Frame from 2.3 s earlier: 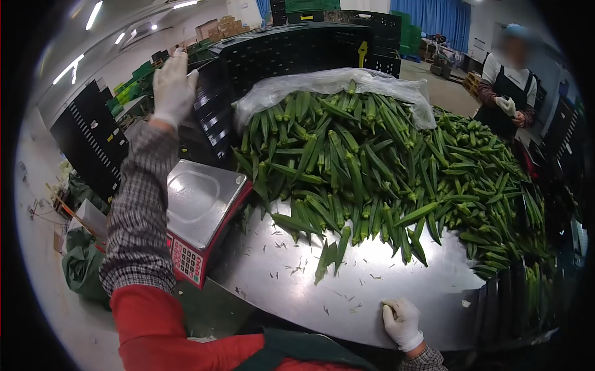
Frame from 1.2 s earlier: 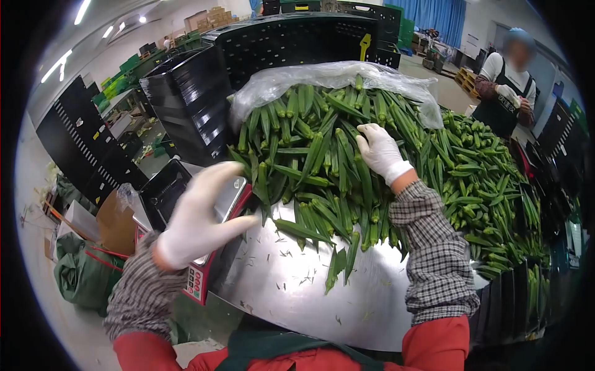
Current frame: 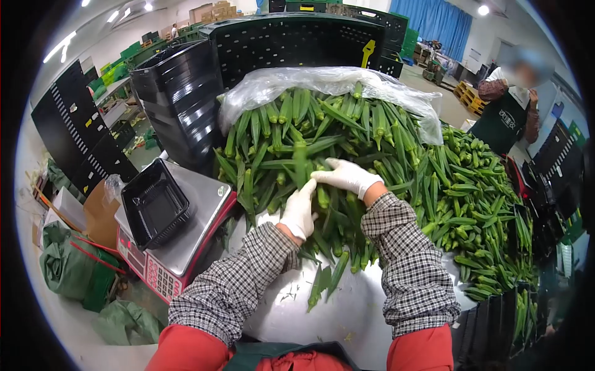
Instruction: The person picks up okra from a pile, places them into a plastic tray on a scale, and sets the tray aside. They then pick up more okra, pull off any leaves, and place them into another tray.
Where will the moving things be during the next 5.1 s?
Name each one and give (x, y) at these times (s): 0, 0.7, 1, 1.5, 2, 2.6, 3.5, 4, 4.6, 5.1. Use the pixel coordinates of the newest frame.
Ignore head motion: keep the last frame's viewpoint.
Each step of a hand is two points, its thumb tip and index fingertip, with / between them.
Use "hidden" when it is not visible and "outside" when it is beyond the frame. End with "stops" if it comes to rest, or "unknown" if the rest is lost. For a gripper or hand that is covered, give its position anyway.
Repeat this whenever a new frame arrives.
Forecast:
bunch of okra pods: hidden hidden (380, 250) (283, 322) (270, 319) (264, 315) (262, 309) (250, 292) (144, 206) (157, 205)
left hand: (310, 180)/(316, 181) (290, 297)/(297, 292) (285, 319)/(300, 306) (281, 318)/(301, 326) (264, 324)/(282, 312) (264, 324)/(280, 305) (256, 318)/(273, 305) (241, 310)/(258, 291) (135, 190)/(147, 192) (83, 214)/(93, 194)
right hand: (312, 176)/(330, 159) (363, 263)/(368, 247) (384, 279)/(387, 265) (357, 301)/(359, 289) (331, 283)/(337, 272) (309, 314)/(313, 305) (300, 298)/(301, 289) (267, 320)/(266, 299) (268, 312)/(265, 289) (285, 304)/(285, 289)

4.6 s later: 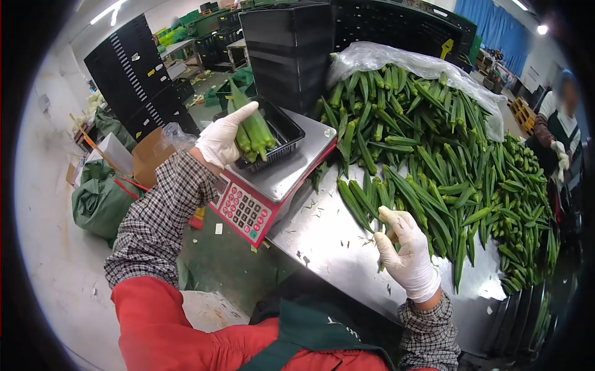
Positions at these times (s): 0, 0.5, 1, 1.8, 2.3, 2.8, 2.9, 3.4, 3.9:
black plastic tray: (270, 134) (270, 134) (265, 133) (283, 140) (277, 139) stops
bunch of okra pods: (251, 128) (262, 132) (262, 132) (286, 141) stops
single okra pod: hidden hidden hidden (350, 202) (340, 217) (284, 151) hidden hidden hidden
left hand: (251, 108)/(259, 115) (197, 107)/(208, 96) (230, 126)/(241, 116) (275, 128)/(284, 118) (339, 224)/(348, 208) (284, 145)/(287, 122) (255, 113)/(254, 91) (168, 145)/(167, 134) (182, 168)/(185, 157)
right hand: (377, 238)/(383, 212) (382, 239)/(384, 225) (385, 252)/(386, 240) (385, 239)/(389, 227) (361, 242)/(361, 227) (364, 269)/(367, 251) (368, 268)/(371, 251) (362, 259)/(362, 245) (371, 227)/(373, 215)

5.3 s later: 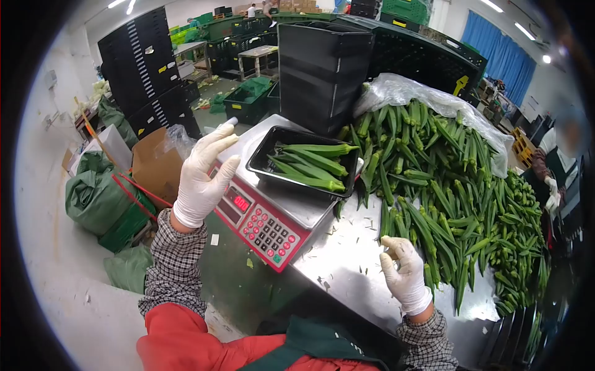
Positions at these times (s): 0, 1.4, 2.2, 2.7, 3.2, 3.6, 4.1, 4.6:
bunch of okra pods: (311, 165) (311, 165) (311, 165) (311, 165) (322, 175) (312, 165) stops
left hand: (236, 158)/(235, 139) (328, 144)/(333, 139) (334, 148)/(347, 144) (344, 151)/(347, 142) (334, 159)/(345, 161) (329, 80)/(344, 58) (275, 104)/(274, 97) (265, 154)/(278, 150)
right hand: (383, 257)/(385, 240) (405, 316)/(408, 311) (407, 313)/(407, 310) (408, 314)/(407, 312) (406, 315)/(405, 313) (404, 314)/(403, 312) (403, 314)/(401, 311) (391, 299)/(395, 287)

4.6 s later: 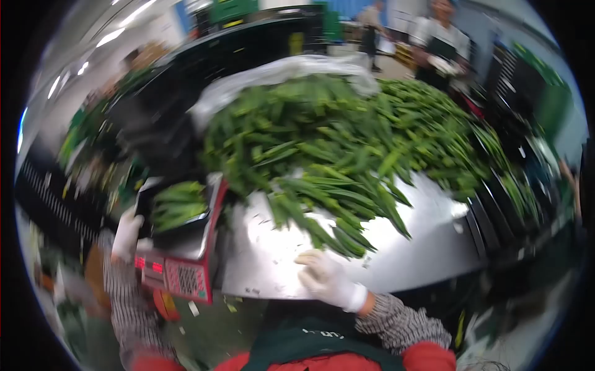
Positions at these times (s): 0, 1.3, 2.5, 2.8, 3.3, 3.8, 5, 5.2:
black plastic tray: (174, 206) (457, 238) stops
bunch of okra pods: (178, 205) (461, 243) stops
left hand: (142, 222)/(149, 213) (153, 84)/(142, 83) (188, 234)/(174, 215) (300, 275)/(299, 262) (287, 254)/(303, 251) (284, 257)/(298, 249) stops
right hand: (302, 273)/(297, 262) (467, 268)/(464, 266) (384, 269)/(385, 258) (363, 212)/(364, 199) (317, 228)/(320, 214) (310, 241)/(308, 228) (316, 230)/(316, 219) (317, 226)/(319, 216)

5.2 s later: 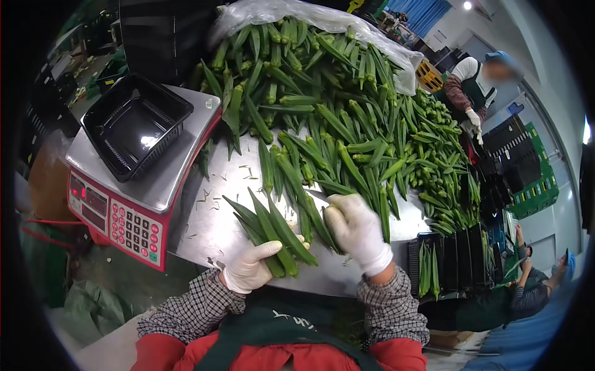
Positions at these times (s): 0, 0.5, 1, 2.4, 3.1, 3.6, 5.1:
black plastic tray: (137, 126) (137, 126) (137, 126) (137, 126) (137, 126) (137, 126) (150, 122)
bunch of okra pods: (272, 236) (278, 236) (274, 239) (279, 252) (111, 98) (130, 134) (130, 134)
left hand: (278, 245)/(294, 227) (276, 241)/(295, 222) (271, 247)/(291, 224) (272, 249)/(296, 237) (119, 79)/(139, 83) (100, 67)/(100, 94) (125, 101)/(122, 97)
right hand: (329, 215)/(334, 203) (351, 234)/(348, 227) (348, 240)/(352, 231) (302, 261)/(287, 241) (345, 262)/(342, 246) (358, 261)/(353, 252) (339, 271)/(333, 266)

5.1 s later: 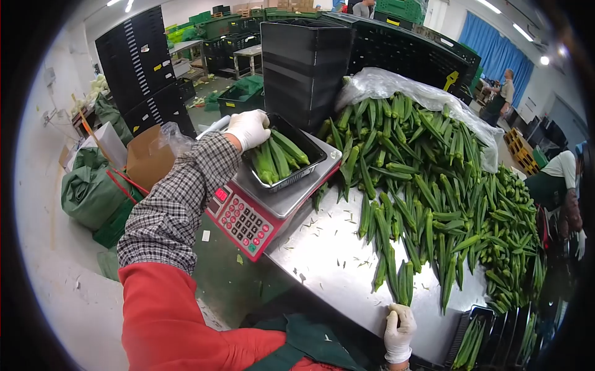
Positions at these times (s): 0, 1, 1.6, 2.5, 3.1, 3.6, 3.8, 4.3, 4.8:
bunch of okra pods: (276, 156) (291, 158) (272, 151) stops
small bunch of okra pods: hidden hidden hidden (409, 284) (345, 271) (343, 272) (339, 269) (348, 269) (344, 272)
left hand: (268, 130)/(264, 126) (288, 162)/(292, 156) (329, 226)/(340, 220) (355, 298)/(361, 305) (350, 283)/(357, 285) (351, 276)/(367, 285) (346, 274)/(364, 279) (350, 286)/(365, 281) (350, 287)/(363, 281)
right hand: (395, 313)/(391, 308) (402, 309)/(401, 303) (400, 301)/(416, 288) (410, 304)/(413, 300) (401, 288)/(409, 283) (409, 277)/(408, 275) (420, 264)/(419, 263) (396, 252)/(400, 245) (367, 284)/(379, 258)

